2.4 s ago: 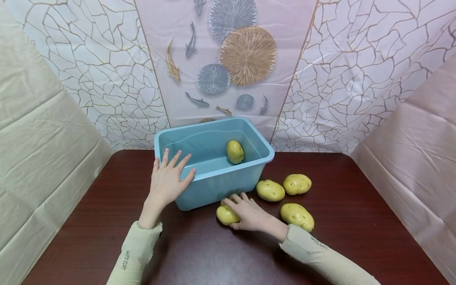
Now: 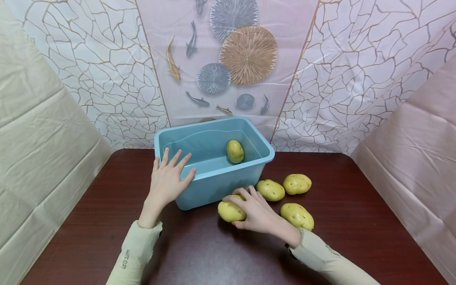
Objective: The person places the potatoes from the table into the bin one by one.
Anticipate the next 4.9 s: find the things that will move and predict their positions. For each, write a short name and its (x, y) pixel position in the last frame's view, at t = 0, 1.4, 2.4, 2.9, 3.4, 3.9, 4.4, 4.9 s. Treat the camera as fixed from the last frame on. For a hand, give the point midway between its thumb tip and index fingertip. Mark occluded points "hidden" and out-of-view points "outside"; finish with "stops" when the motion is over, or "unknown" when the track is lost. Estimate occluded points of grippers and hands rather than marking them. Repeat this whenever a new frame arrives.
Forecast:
yellow potato: (233, 208) (238, 200) (245, 190) (248, 184) (249, 180) (249, 176) (248, 171) (247, 165)
right hand: (232, 210) (236, 202) (243, 192) (246, 186) (247, 181) (247, 177) (246, 172) (245, 167)

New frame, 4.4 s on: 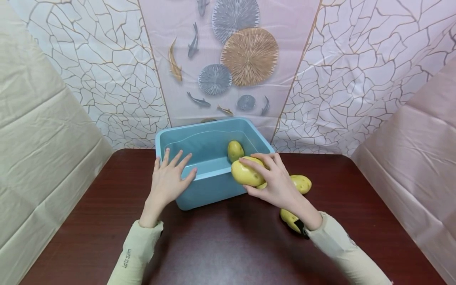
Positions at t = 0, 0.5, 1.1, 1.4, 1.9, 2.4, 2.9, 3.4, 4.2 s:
yellow potato: (249, 171) (248, 166) (247, 160) (247, 158) (245, 154) (243, 152) (241, 149) (238, 146) (234, 142)

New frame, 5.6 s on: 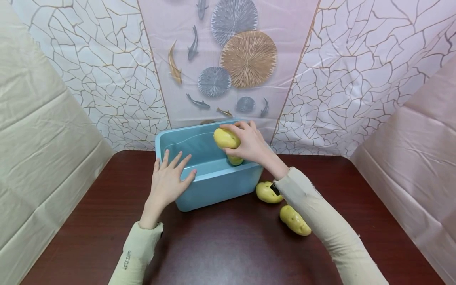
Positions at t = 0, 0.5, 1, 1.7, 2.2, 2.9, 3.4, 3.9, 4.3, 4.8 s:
yellow potato: (227, 139) (226, 138) (199, 171) stops
right hand: (226, 138) (225, 138) (225, 133) (228, 137) (231, 142) (239, 151) (245, 157) (248, 163) (253, 167) (262, 175)

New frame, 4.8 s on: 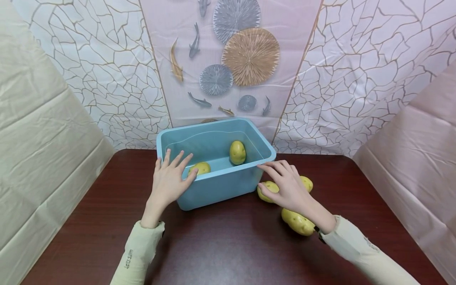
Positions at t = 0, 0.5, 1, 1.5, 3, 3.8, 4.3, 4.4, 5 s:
right hand: (264, 175) (269, 179) (271, 183) (275, 191) (286, 210) (287, 213) stops

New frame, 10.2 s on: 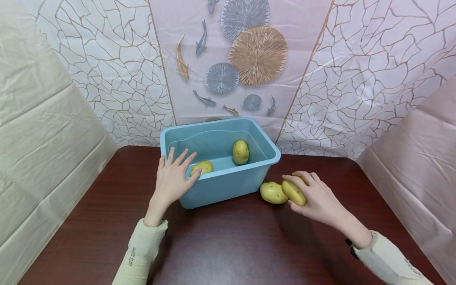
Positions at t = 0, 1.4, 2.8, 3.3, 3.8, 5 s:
oblong yellow potato: (296, 191) (290, 176) (271, 163) (265, 159) (258, 155) (220, 169)
right hand: (290, 188) (285, 174) (267, 161) (260, 157) (253, 153) (243, 136)

